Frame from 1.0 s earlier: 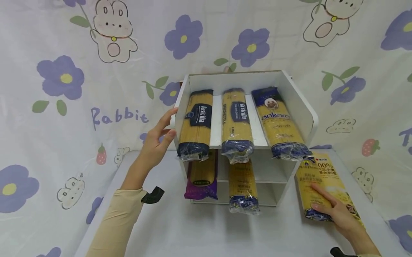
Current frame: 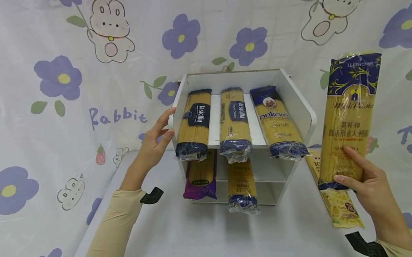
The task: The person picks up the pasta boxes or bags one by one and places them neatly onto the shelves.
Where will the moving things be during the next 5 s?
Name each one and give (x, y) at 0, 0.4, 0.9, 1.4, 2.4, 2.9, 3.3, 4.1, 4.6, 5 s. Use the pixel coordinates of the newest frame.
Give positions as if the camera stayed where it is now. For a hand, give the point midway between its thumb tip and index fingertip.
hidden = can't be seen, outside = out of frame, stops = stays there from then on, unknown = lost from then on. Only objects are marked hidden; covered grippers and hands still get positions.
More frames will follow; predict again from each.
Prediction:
blue Moli Pasta spaghetti bag: (348, 123) (352, 121) (332, 137) (290, 175) (256, 196) (260, 187) (265, 177) (276, 174) stops
right hand: (330, 158) (329, 162) (325, 178) (318, 194) (283, 200) (280, 192) (280, 186) (275, 187) (272, 187) (272, 190)

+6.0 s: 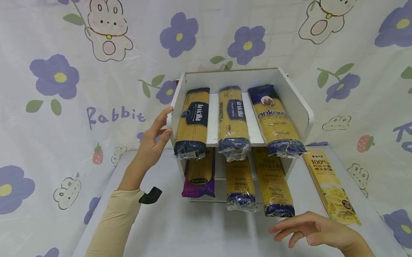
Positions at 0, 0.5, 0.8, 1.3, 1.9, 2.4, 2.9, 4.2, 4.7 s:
yellow 100% durum pasta bag: (328, 183) (328, 183) (328, 183) (328, 183) (327, 183) (327, 183) (326, 184) (333, 176) (357, 144)
right hand: (284, 217) (274, 207) (272, 205) (307, 186) (330, 190) (324, 188) (321, 184) (323, 184) (336, 169)

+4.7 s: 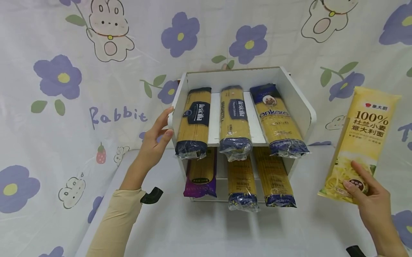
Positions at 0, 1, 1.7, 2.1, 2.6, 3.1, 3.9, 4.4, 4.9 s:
yellow 100% durum pasta bag: (360, 144) (351, 124) (254, 179) (232, 209) (228, 221) (229, 231) (230, 239) (234, 236) (241, 232)
right hand: (339, 169) (333, 174) (295, 197) (276, 209) (266, 216) (264, 223) (260, 230) (263, 231) (263, 228)

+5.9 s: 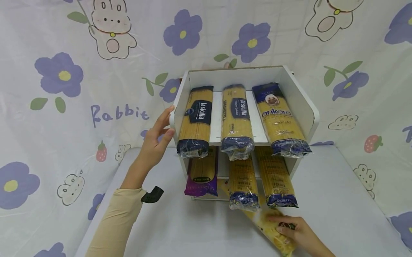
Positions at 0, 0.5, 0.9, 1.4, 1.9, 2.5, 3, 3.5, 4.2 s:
yellow 100% durum pasta bag: (256, 215) (266, 213) (268, 211) (266, 212) (266, 212) (266, 212) (266, 212) (267, 210) (265, 206)
right hand: (269, 214) (269, 209) (270, 205) (267, 213) (268, 216) (268, 219) (268, 217) (266, 233) (263, 227)

